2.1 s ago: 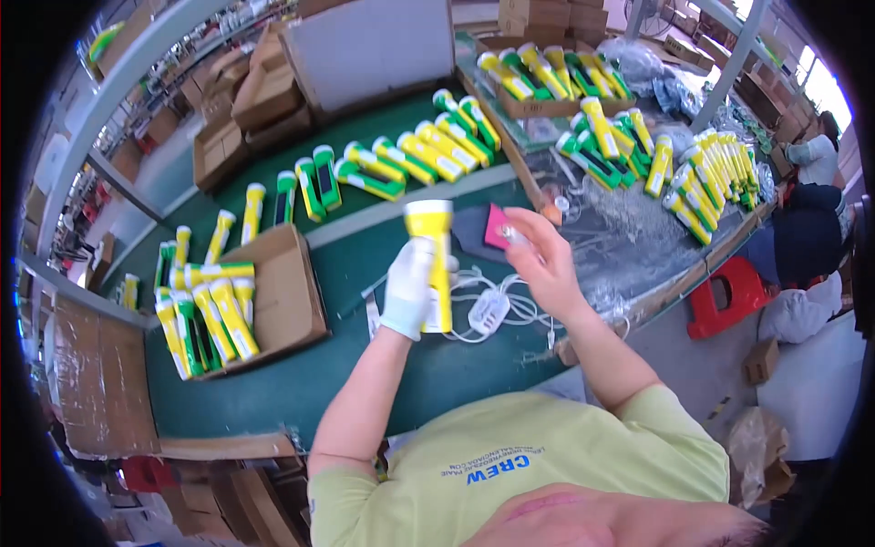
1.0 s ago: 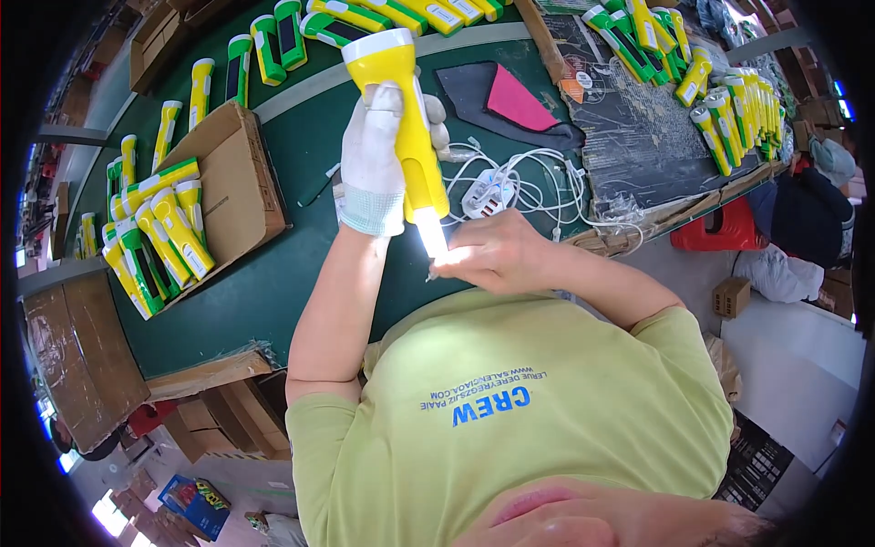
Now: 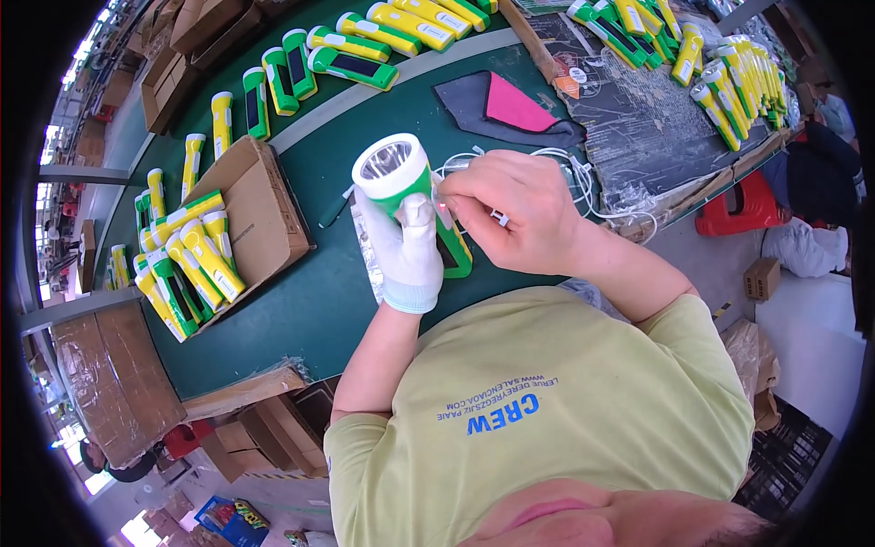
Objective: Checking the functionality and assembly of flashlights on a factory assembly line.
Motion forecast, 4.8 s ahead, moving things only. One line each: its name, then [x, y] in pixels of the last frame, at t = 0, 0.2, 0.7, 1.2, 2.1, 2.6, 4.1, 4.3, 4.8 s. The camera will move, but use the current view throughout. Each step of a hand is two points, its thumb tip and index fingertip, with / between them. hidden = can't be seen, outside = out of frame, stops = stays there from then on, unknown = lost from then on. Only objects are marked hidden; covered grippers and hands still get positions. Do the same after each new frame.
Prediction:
yellow and green flashlight: [421, 208] [417, 208] [414, 197] [448, 180] [589, 34] stops
yellow and green flashlight: [353, 67] [353, 67] [353, 67] [353, 67] [358, 64] [448, 149] [417, 181] [431, 174] [409, 165]
white charging cable with plug: [472, 205] [468, 207] [486, 236] [488, 256] [576, 139] [528, 169] [473, 195] [475, 184] [466, 278]
left hand: [413, 191]/[392, 160] [371, 164]/[401, 152] [380, 153]/[412, 146] [417, 151]/[426, 121] [356, 51]/[355, 54] [461, 175]/[478, 122] [396, 146]/[427, 146] [413, 143]/[432, 143] [388, 129]/[411, 116]
right hand: [457, 201]/[459, 194] [477, 214]/[471, 201] [462, 239]/[482, 217] [478, 248]/[479, 179] [571, 136]/[574, 128] [499, 174]/[498, 114] [493, 194]/[481, 180] [474, 203]/[456, 194] [476, 285]/[462, 284]

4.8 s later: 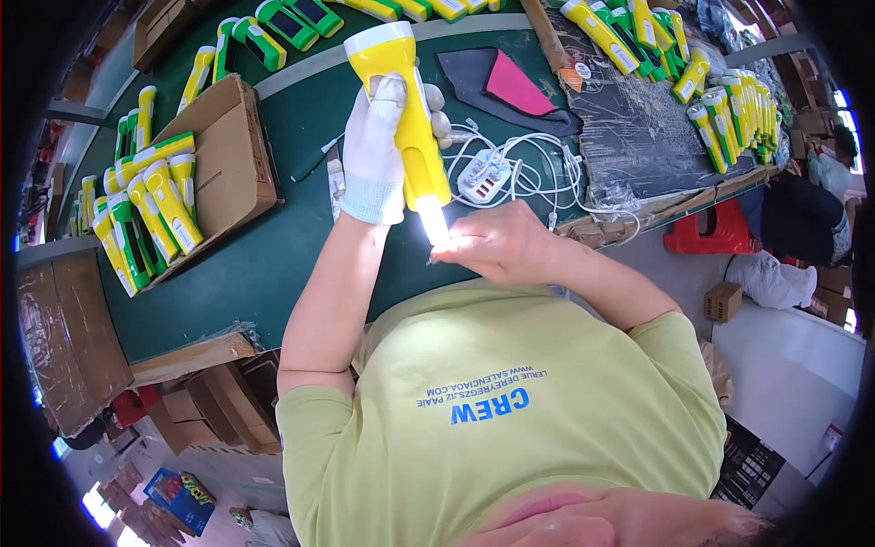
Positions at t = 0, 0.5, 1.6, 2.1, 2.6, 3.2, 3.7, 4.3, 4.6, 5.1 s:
yellow and green flashlight: [407, 118] [431, 183] [383, 167] [437, 143] [629, 11] [627, 21] stops
yellow and green flashlight: [258, 44] [258, 44] [258, 44] [258, 44] [258, 44] [247, 57] [456, 42] [475, 121] [483, 132] [386, 144]
white charging cable with plug: [444, 252] [492, 159] [496, 223] [485, 188] [641, 58] [572, 77] [591, 74] [581, 91] [572, 104] [531, 127]
left hand: [390, 78]/[416, 71] [401, 124]/[453, 127] [347, 117]/[389, 109] [445, 103]/[434, 89] [398, 103]/[393, 86] [265, 40]/[256, 52] [394, 66]/[420, 12] [382, 138]/[383, 85] [325, 106]/[327, 92] [368, 103]/[400, 108]
right hand: [454, 260]/[440, 257] [487, 156]/[476, 148] [465, 211]/[490, 192] [461, 218]/[471, 159] [640, 64]/[656, 54] [572, 83]/[581, 79] [586, 79]/[592, 74] [582, 97]/[555, 71] [533, 113]/[534, 100] [544, 126]/[527, 107]

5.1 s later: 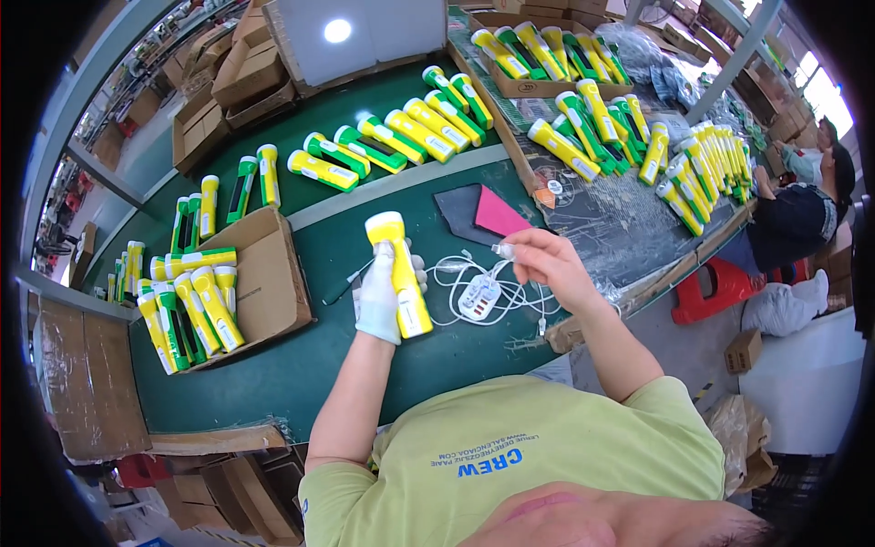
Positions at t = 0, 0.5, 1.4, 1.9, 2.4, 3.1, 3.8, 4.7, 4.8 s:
yellow and green flashlight: [399, 275] [419, 269] [430, 294] [428, 292] [390, 288] [605, 120] stops
yellow and green flashlight: [323, 170] [323, 170] [323, 170] [323, 170] [323, 170] [323, 170] [330, 173] [651, 266] [518, 222]
white charging cable with plug: [507, 252] [454, 276] [464, 274] [466, 289] [534, 235] [626, 149] [564, 199] [653, 177] [600, 197]
left hand: [384, 242]/[408, 244] [419, 244]/[424, 243] [396, 248]/[444, 243] [426, 273]/[420, 251] [336, 254]/[394, 252] [357, 230]/[365, 226] [331, 170]/[332, 169] [381, 263]/[361, 231] [349, 251]/[337, 233]
right hand: [516, 249]/[503, 235] [453, 295]/[441, 289] [467, 273]/[460, 271] [462, 280]/[462, 276] [508, 250]/[517, 242] [606, 146]/[619, 138] [564, 202]/[566, 194] [639, 196]/[596, 187] [578, 208]/[564, 191]

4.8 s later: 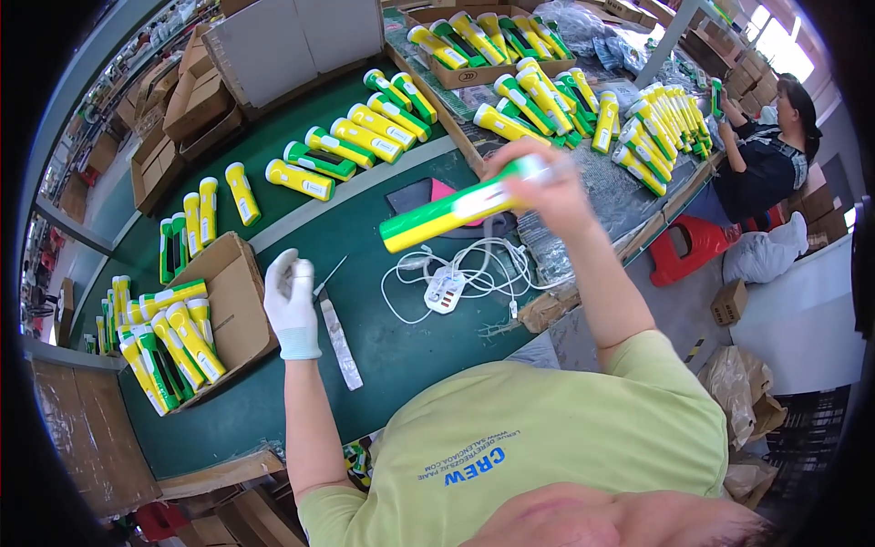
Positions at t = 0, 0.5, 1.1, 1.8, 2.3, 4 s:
yellow and green flashlight: [462, 208] [394, 272] [378, 275] [383, 259] [401, 283] [410, 289]
white charging cable with plug: [544, 170] [458, 234] [416, 279] [408, 342] [423, 250] [439, 267]
left hand: [308, 264]/[295, 249] [386, 250]/[393, 244] [365, 253]/[378, 251] [354, 242]/[388, 232] [355, 254]/[401, 247] [394, 253]/[414, 249]
right hand: [523, 185]/[507, 170] [443, 258]/[443, 212] [422, 298]/[409, 291] [421, 338]/[408, 334] [422, 252]/[412, 249] [439, 264]/[435, 261]

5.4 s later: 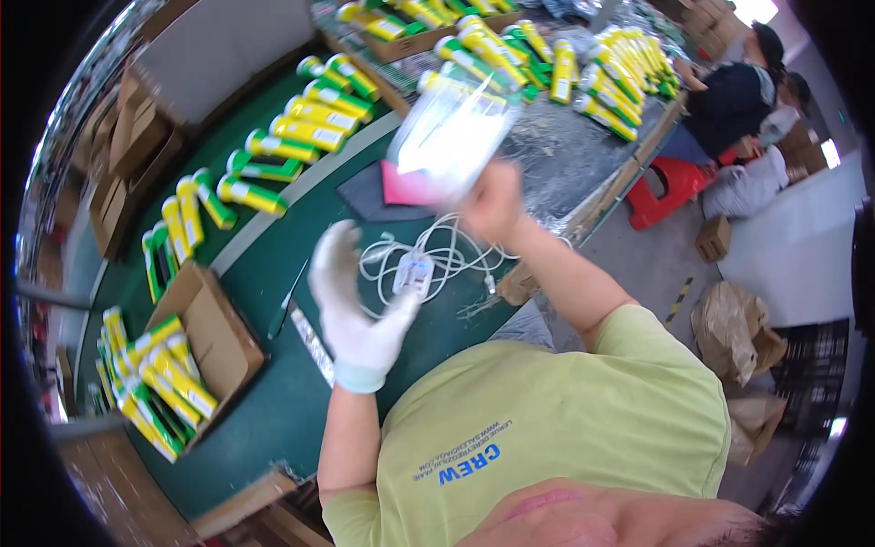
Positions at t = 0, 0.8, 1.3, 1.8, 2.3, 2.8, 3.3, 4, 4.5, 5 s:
yellow and green flashlight: [458, 141] [500, 44] stops
yellow and green flashlight: [252, 196] [261, 188] [292, 190] [395, 240] [330, 274] [350, 273] [323, 274] [380, 311] [343, 324] [435, 334]
white charging cable with plug: hidden [548, 82] [503, 169] [468, 182] [432, 213] [387, 271] [409, 373] [402, 268] [447, 235] [374, 267]
left hand: [415, 286]/[342, 236] [236, 192]/[244, 194] [297, 170]/[281, 167] [301, 277]/[294, 265] [315, 247]/[341, 240] [341, 250]/[345, 245] [299, 245]/[320, 231] [340, 282]/[380, 266] [328, 311]/[333, 278] [432, 308]/[424, 287]
right hand: [463, 178]/[459, 153] [543, 82]/[546, 87] [496, 171]/[497, 165] [431, 226]/[427, 201] [442, 208]/[424, 200] [392, 286]/[376, 285] [420, 366]/[406, 367] [400, 272]/[392, 271] [435, 270]/[438, 253] [388, 288]/[393, 261]

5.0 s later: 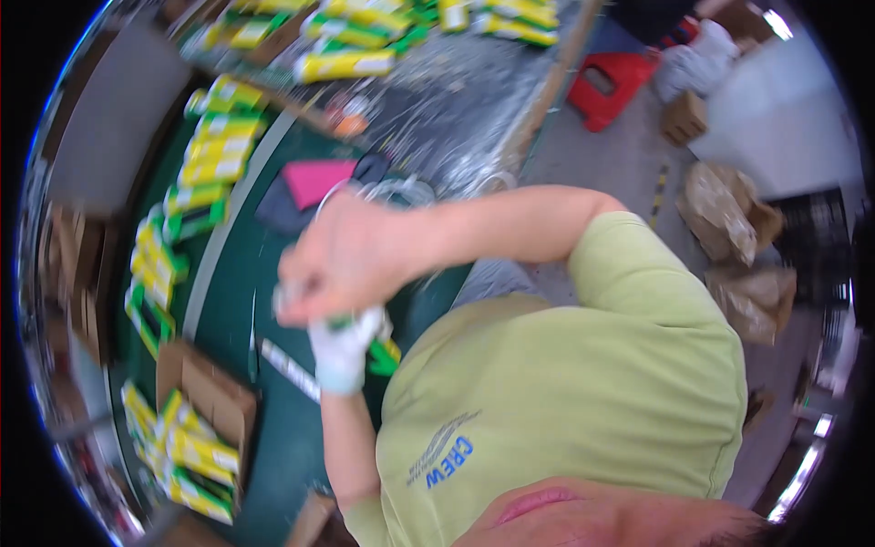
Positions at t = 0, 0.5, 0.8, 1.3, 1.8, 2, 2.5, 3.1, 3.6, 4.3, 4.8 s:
yellow and green flashlight: [372, 342] [280, 312] [275, 293] outside outside outside outside hidden hidden hidden hidden
yellow and green flashlight: [195, 222] [195, 222] [195, 222] [195, 222] [195, 222] [205, 215] [206, 261] [328, 288] [299, 291] [290, 311] [260, 318]
white charging cable with plug: [287, 298] [345, 274] [349, 308] [434, 7] [383, 115] [384, 110] [437, 100] [365, 240] [328, 203] [321, 294] [358, 345]
left hand: [368, 309]/[356, 287] [239, 299]/[265, 264] [272, 285]/[275, 263] [266, 294]/[262, 271] [184, 262]/[187, 251] [191, 201]/[190, 212] [183, 258]/[193, 246] [329, 316]/[297, 276] [268, 311]/[278, 297] [259, 296]/[283, 277] [249, 294]/[256, 275]
right hand: [306, 314]/[307, 281] [338, 307]/[348, 299] [348, 336]/[329, 288] [404, 14]/[430, 6] [395, 116]/[398, 111] [394, 117]/[400, 112] [429, 107]/[442, 117] [346, 281]/[322, 248] [324, 251]/[311, 225] [334, 287]/[324, 282] [367, 346]/[359, 349]

